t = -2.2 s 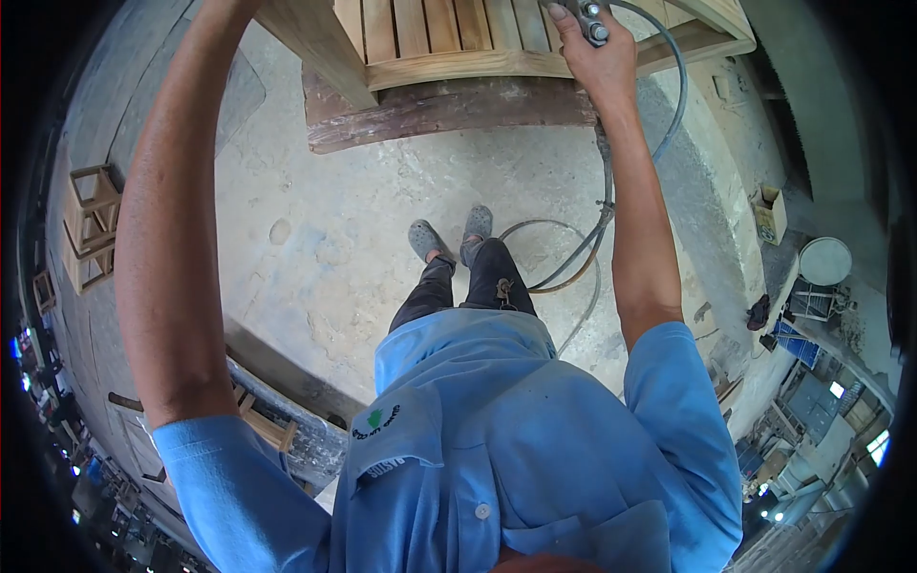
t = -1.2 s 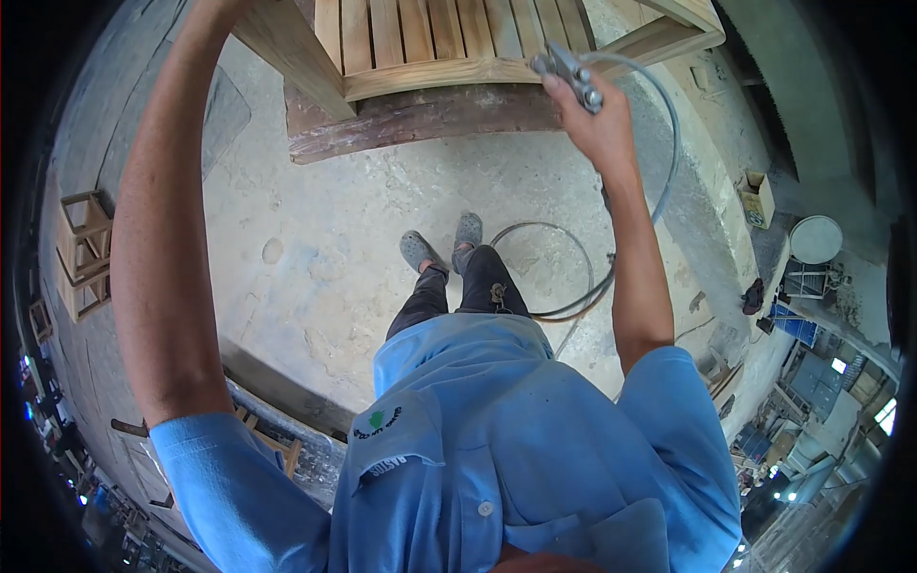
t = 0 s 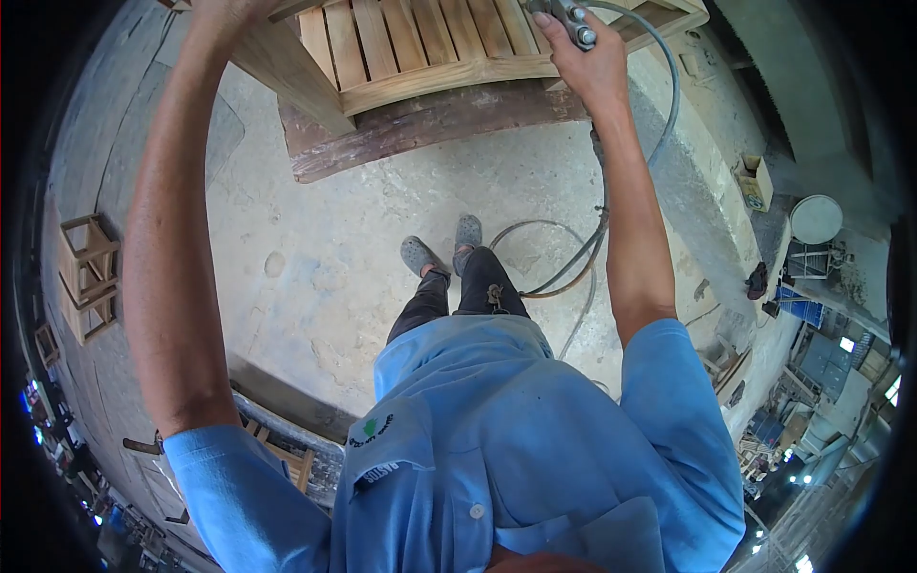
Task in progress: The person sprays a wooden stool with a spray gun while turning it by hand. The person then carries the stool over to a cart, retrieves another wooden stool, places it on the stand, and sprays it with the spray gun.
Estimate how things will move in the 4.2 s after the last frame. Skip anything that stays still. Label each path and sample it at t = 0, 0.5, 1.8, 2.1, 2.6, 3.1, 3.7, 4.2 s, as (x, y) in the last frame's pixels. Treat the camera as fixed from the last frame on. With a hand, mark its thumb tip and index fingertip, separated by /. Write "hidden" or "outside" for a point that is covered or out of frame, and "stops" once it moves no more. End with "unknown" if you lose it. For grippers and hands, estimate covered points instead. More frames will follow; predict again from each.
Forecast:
slatted wooden stool: (430, 43) (421, 43) (426, 37) (417, 23) outside outside outside outside
metal spray gun with hose: (570, 20) (569, 49) (576, 79) (541, 88) outside (541, 27) (642, 76) hidden
left hand: outside outside outside outside outside outside (299, 41)/(279, 43) outside
right hand: (538, 25)/(551, 18) (542, 51)/(561, 33) (549, 85)/(566, 71) (520, 92)/(534, 74) outside (520, 24)/(549, 11) (635, 97)/(634, 57) unknown

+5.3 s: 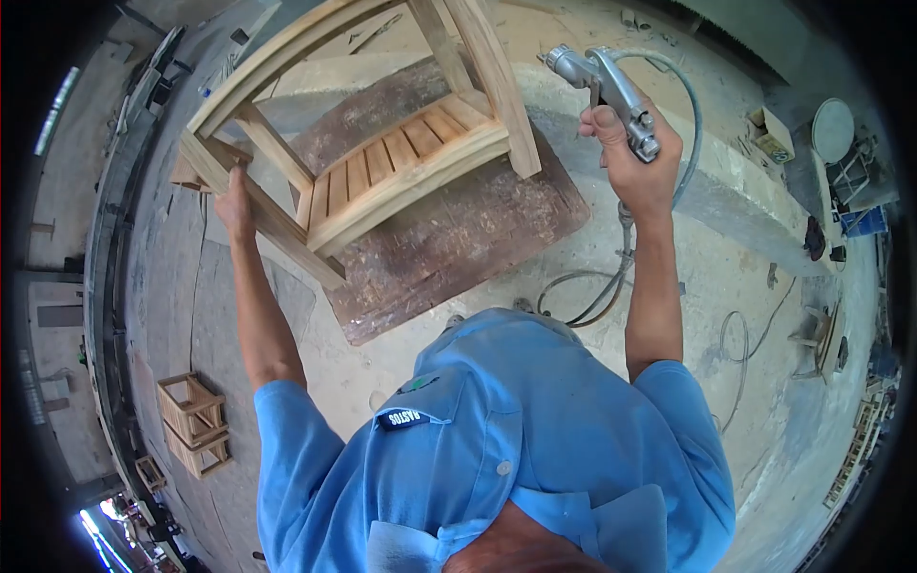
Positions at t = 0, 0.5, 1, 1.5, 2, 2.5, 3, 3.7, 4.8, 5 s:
slatted wooden stool: (387, 143) (376, 161) (392, 189) (399, 189) (382, 151) (348, 152) (352, 150) (372, 145) (383, 153) (385, 166)
metal spray gun with hose: (613, 93) (582, 199) (410, 317) (552, 246) (536, 271) (397, 284) (322, 186) (311, 166) (405, 113) (417, 191)
left hand: (238, 167)/(237, 172) (237, 174)/(239, 176) (271, 231)/(263, 229) (295, 256)/(292, 256) (247, 152)/(243, 155) (233, 138)/(230, 148) (226, 156)/(221, 156) (214, 170)/(223, 170) (237, 175)/(230, 177) (247, 190)/(236, 191)
right hand: (591, 108)/(602, 72) (565, 210)/(576, 183) (407, 334)/(409, 297) (524, 254)/(543, 245) (518, 279)/(535, 255) (390, 301)/(400, 267) (311, 204)/(320, 168) (299, 179)/(308, 154) (387, 127)/(403, 99) (399, 207)/(409, 179)

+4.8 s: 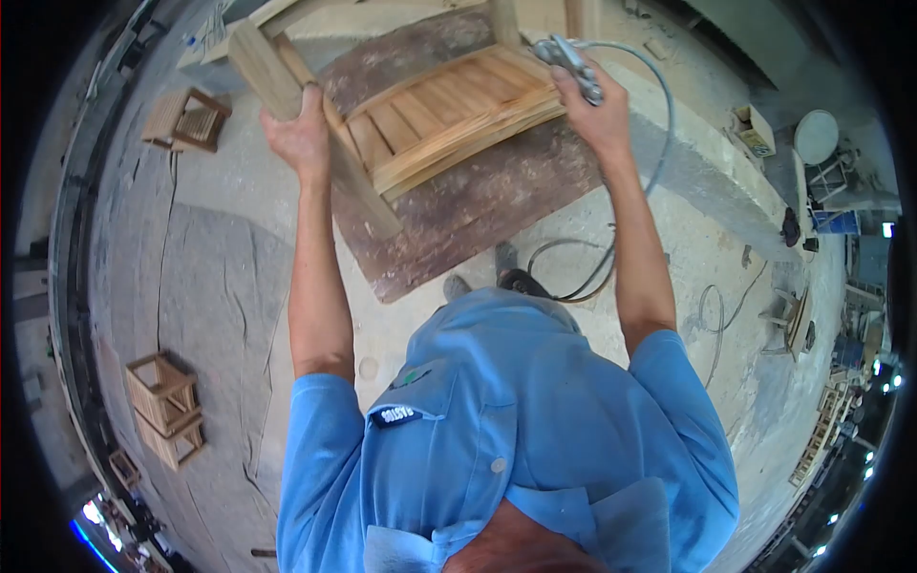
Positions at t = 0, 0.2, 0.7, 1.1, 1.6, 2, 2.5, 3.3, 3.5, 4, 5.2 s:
slatted wooden stool: (430, 100) (433, 113) (445, 138) (412, 101) (412, 101) (412, 101) (412, 101) (412, 101) (412, 101) (412, 101) (393, 71)
metal spray gun with hose: (572, 66) (578, 143) (554, 275) (538, 310) (582, 360) (672, 407) (790, 370) (611, 351) (616, 353) (662, 364) (558, 307)
left hand: (311, 86)/(290, 91) (331, 105)/(303, 108) (356, 211)/(338, 202) (562, 501)/(572, 467) outside outside (498, 397)/(503, 406) (371, 440)/(369, 425) (352, 419)/(351, 403) (295, 242)/(307, 221) (268, 64)/(281, 80)
right hand: (554, 73)/(564, 51) (562, 155)/(561, 129) (551, 294)/(541, 256) (530, 335)/(527, 294) (576, 377)/(572, 341) (674, 436)/(671, 375) (779, 393)/(762, 365) (601, 366)/(602, 335) (609, 373)/(611, 337) (638, 392)/(674, 336) (541, 314)/(558, 282)

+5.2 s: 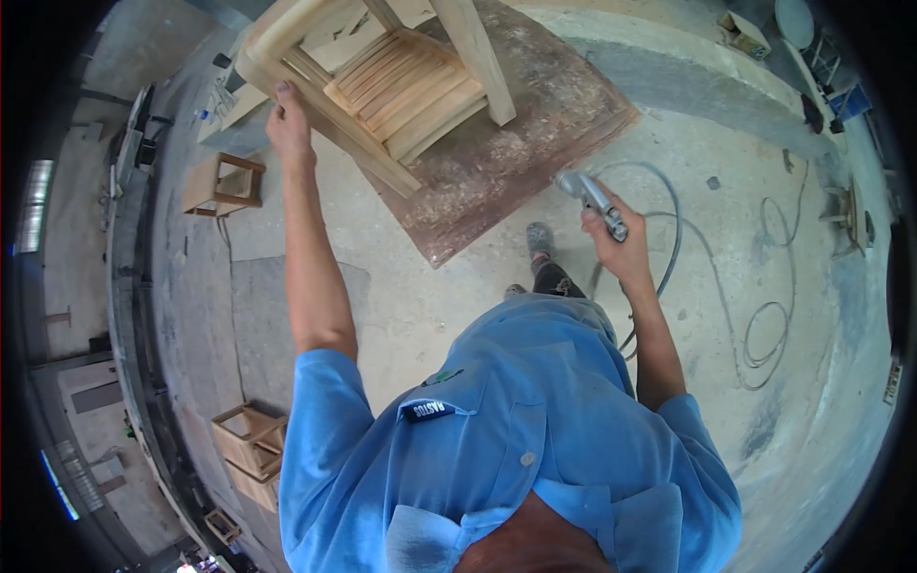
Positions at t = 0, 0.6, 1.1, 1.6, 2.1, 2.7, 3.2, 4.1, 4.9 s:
slatted wooden stool: (394, 79) (357, 63) (352, 51) (354, 36) (329, 54) (333, 31) (353, 53) (417, 110) (417, 71)
metal spray gun with hose: (596, 202) (529, 100) outside outside (486, 21) outside (540, 74) (558, 163) (633, 165)
left hand: (286, 84)/(300, 99) (235, 17)/(244, 48) outside/(246, 26) outside/(255, 9) outside/(223, 28) (229, 2)/(225, 27) (232, 18)/(237, 29) (371, 156)/(364, 150) (437, 114)/(415, 110)
right hand: (581, 211)/(589, 182) (520, 119)/(522, 85) outside outside (479, 23)/(480, 19) outside (526, 85)/(529, 63) (552, 162)/(550, 167) (626, 162)/(620, 160)

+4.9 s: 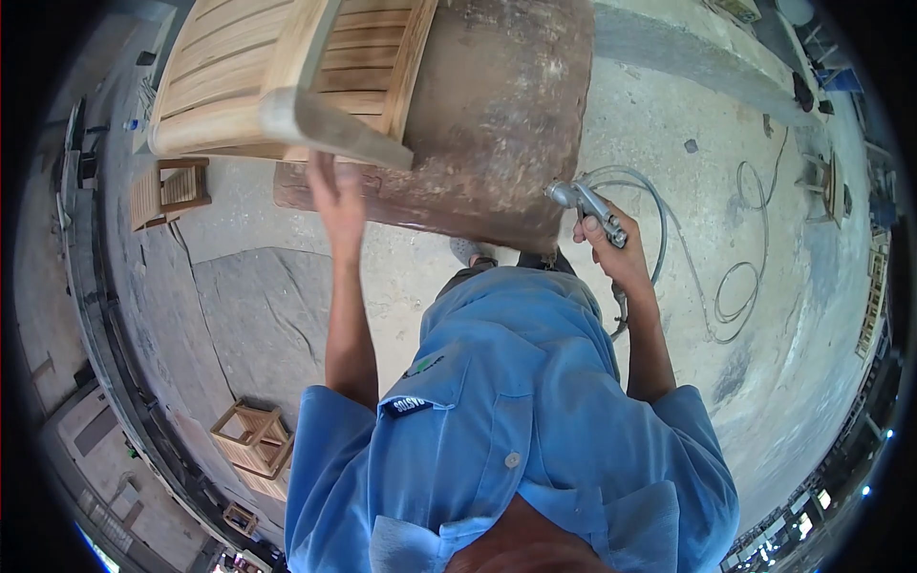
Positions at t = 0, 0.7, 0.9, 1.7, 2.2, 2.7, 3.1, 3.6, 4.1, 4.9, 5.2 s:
slatted wooden stool: (308, 79) (339, 30) (339, 22) (347, 23) (349, 19) (354, 21) outside outside outside (348, 9) outside
metal spray gun with hose: (592, 211) outside outside outside outside outside (487, 21) outside (676, 23) (553, 53) (574, 39)
brown square turntable stand: (458, 122) (458, 122) (458, 122) (458, 122) (458, 122) (458, 122) (450, 110) stops
left hand: (324, 158)/(301, 151) (285, 103)/(262, 110) (287, 100)/(267, 105) (288, 100)/(271, 104) (289, 94)/(274, 98) (297, 101)/(279, 102) (418, 201)/(403, 201) (402, 269)/(397, 275) (285, 24)/(225, 0) outside outside
right hand: (581, 216)/(575, 195) outside outside (439, 7)/outside outside outside (502, 43)/(469, 8) outside (674, 25)/(660, 9) (539, 53)/(554, 34) (566, 43)/(567, 35)

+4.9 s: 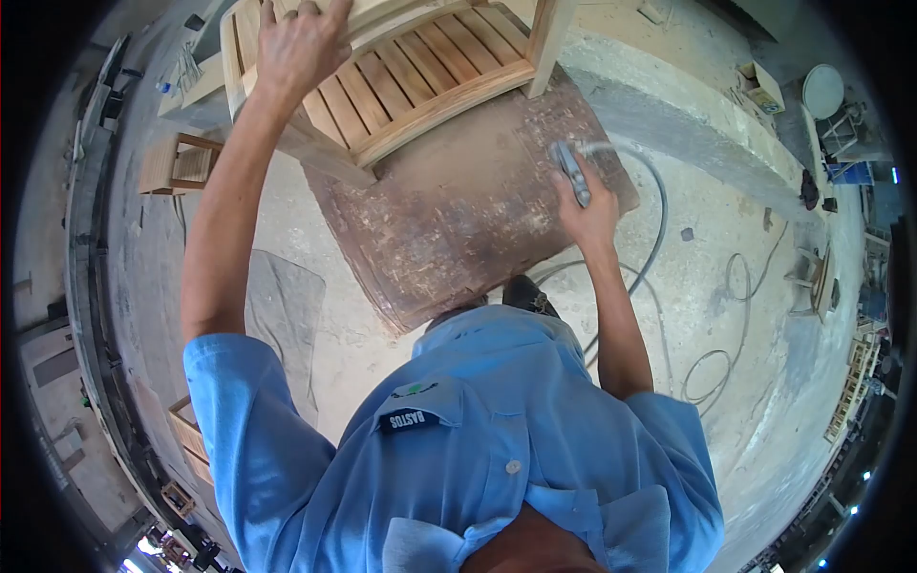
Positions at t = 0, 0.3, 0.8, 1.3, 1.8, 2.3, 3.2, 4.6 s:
slatted wooden stool: (394, 69) (398, 48) (362, 46) (369, 42) (372, 33) (379, 41) (357, 35) (350, 33)
metal spray gun with hose: (572, 172) (594, 161) (509, 112) (526, 102) (568, 103) (546, 122) (518, 20) outside
left hand: (328, 41)/outside outside outside outside outside outside outside outside
right hand: (559, 171)/(578, 150) (586, 166)/(590, 152) (504, 123)/(508, 99) (521, 113)/(523, 95) (563, 110)/(572, 96) (531, 125)/(553, 106) (515, 22)/(512, 12) outside

